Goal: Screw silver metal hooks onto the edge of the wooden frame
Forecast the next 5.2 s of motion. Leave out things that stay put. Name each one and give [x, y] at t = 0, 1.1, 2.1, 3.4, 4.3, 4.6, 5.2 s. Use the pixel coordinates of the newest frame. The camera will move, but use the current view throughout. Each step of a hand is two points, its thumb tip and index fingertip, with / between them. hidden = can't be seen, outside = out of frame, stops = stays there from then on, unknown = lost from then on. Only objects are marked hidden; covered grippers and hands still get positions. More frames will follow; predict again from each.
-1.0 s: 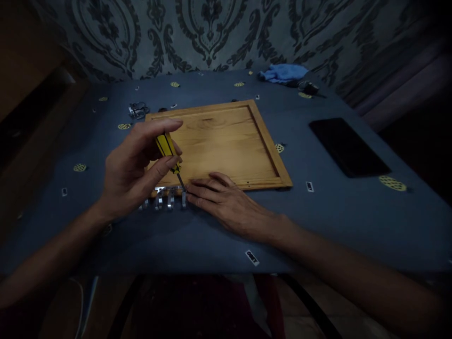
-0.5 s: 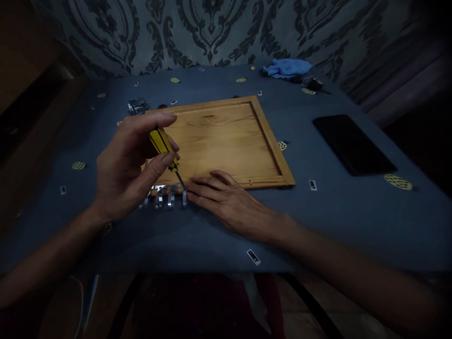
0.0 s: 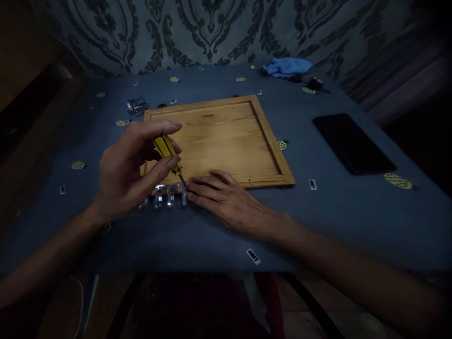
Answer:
yellow and black screwdriver: [170, 158] [170, 159] [173, 158] [171, 158] [155, 147] [166, 155] [171, 160]
left hand: [179, 163]/[185, 124] [181, 168]/[181, 122] [178, 159]/[190, 120] [182, 168]/[184, 121] [173, 155]/[166, 108] [178, 161]/[179, 121] [182, 170]/[187, 125]

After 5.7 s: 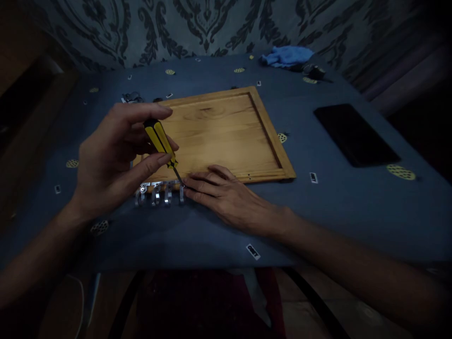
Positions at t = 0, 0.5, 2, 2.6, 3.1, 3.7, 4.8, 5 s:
left hand: [174, 158]/[183, 107] [178, 161]/[179, 106] [175, 157]/[168, 103] [178, 172]/[174, 106] [181, 179]/[167, 119] [178, 181]/[161, 115] [174, 165]/[178, 112] [177, 166]/[179, 110]

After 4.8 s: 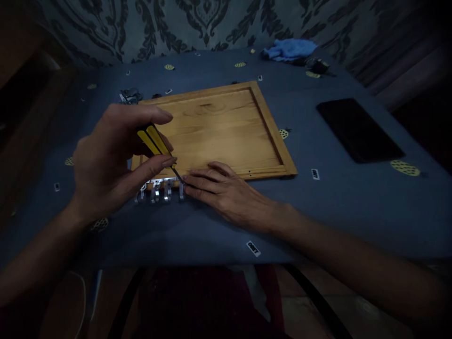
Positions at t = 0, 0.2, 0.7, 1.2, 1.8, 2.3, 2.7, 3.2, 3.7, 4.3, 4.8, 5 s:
left hand: [174, 161]/[176, 105] [176, 162]/[177, 103] [178, 160]/[177, 96] [178, 160]/[182, 97] [181, 164]/[181, 99] [171, 158]/[182, 105] [171, 159]/[172, 96] [172, 158]/[185, 101] [170, 162]/[184, 109] [173, 165]/[179, 110] [173, 163]/[185, 109] [171, 163]/[191, 116]

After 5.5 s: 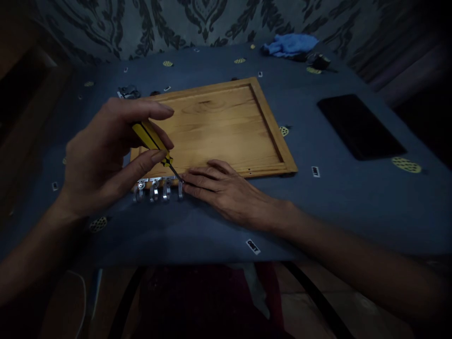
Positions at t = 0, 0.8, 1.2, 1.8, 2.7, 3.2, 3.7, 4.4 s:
left hand: [171, 159]/[188, 100] [165, 166]/[178, 113] [168, 168]/[184, 112] [180, 174]/[160, 94] [173, 155]/[166, 108] [173, 161]/[162, 111] [177, 164]/[179, 106] [161, 151]/[167, 93]

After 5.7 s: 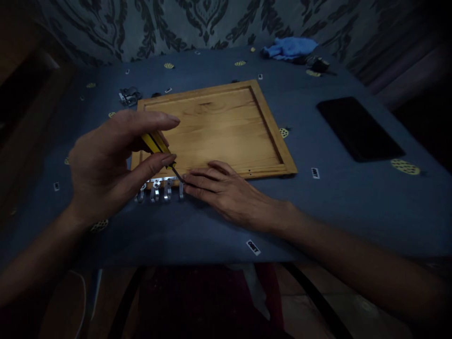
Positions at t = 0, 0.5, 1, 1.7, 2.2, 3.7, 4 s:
left hand: [179, 167]/[189, 113] [171, 156]/[188, 108] [174, 157]/[185, 102] [176, 167]/[178, 109] [175, 169]/[183, 118] [174, 158]/[180, 107] [173, 160]/[184, 108]

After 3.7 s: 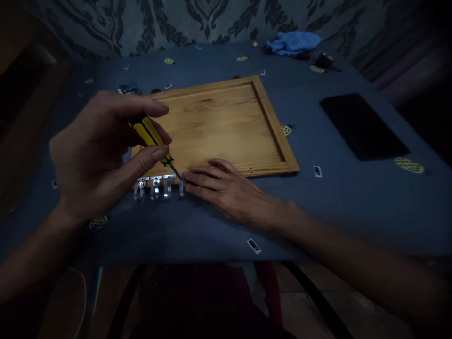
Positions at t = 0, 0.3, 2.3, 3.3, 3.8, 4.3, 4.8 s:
left hand: [174, 155]/[181, 100] [173, 157]/[185, 101] [165, 142]/[162, 101] [172, 157]/[176, 119] [169, 154]/[171, 119] [166, 156]/[173, 115] [166, 154]/[170, 110]

